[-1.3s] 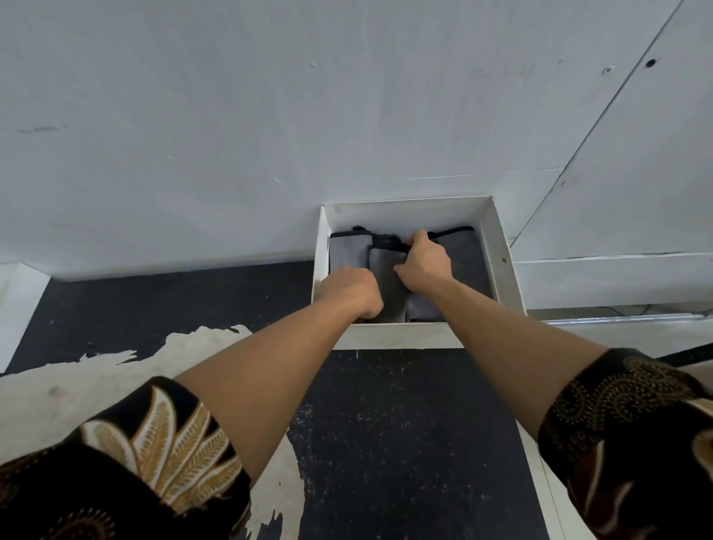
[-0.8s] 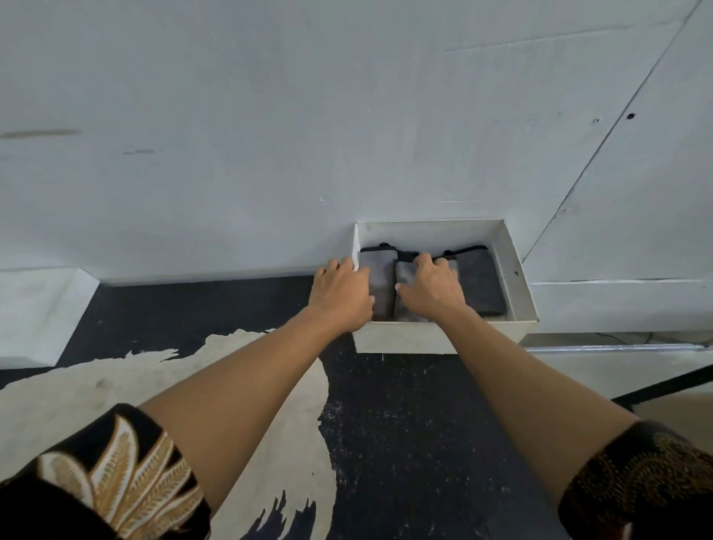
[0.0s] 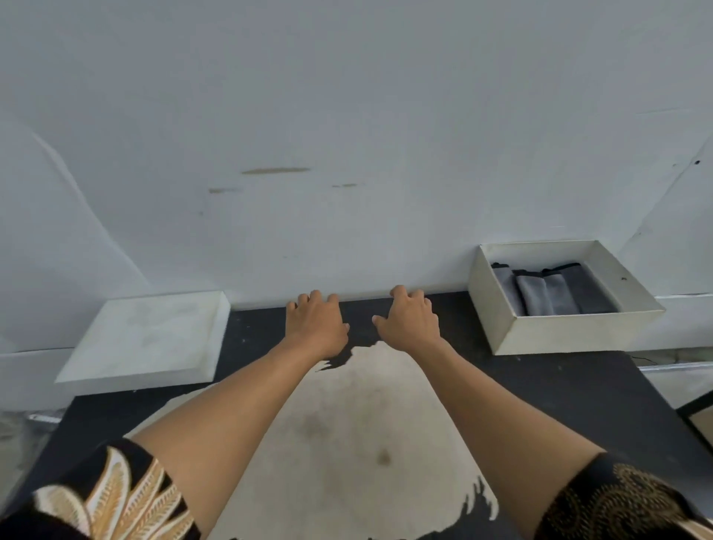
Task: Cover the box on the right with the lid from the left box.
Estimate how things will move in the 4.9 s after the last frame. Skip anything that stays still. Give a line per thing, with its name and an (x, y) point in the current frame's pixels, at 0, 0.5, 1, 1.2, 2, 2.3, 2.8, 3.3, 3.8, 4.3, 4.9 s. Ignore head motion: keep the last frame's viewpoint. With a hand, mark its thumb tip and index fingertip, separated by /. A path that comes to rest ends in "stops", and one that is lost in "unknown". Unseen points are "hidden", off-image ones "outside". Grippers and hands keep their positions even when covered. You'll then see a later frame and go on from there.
white box lid: (150, 337) (150, 337) (150, 337) (171, 336) (171, 347) (173, 358) (185, 357) (243, 312) (347, 275) (491, 263) (546, 266)
left hand: (348, 319)/(334, 304) (181, 349)/(167, 336) (97, 371)/(73, 357) (106, 365)/(66, 357) (111, 375)/(72, 371) (103, 381)/(71, 387) (100, 385)/(71, 394) (163, 327)/(149, 319) (290, 264)/(276, 263) (483, 253)/(450, 253) (537, 256)/(498, 259)
right hand: (373, 314)/(394, 296) (223, 339)/(246, 314) (168, 350)/(188, 325) (172, 355)/(191, 324) (176, 356)/(222, 325) (176, 357)/(216, 342) (191, 341)/(231, 331) (262, 308)/(300, 301) (399, 267)/(424, 269) (587, 250)/(598, 253) (636, 251)/(650, 260)

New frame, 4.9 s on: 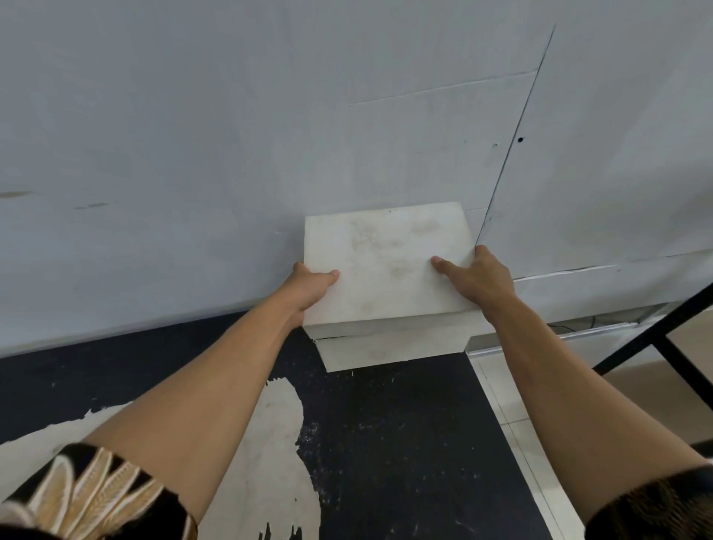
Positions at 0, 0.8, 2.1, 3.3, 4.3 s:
white box lid: (391, 265) (388, 264) (387, 278) (384, 286) (385, 286)
left hand: (339, 267)/(315, 269) (342, 263)/(314, 270) (341, 280)/(309, 287) (346, 290)/(316, 270) (341, 309)/(316, 283)
right hand: (436, 256)/(465, 260) (428, 249)/(457, 258) (426, 262)/(460, 264) (425, 267)/(444, 250) (424, 273)/(442, 253)

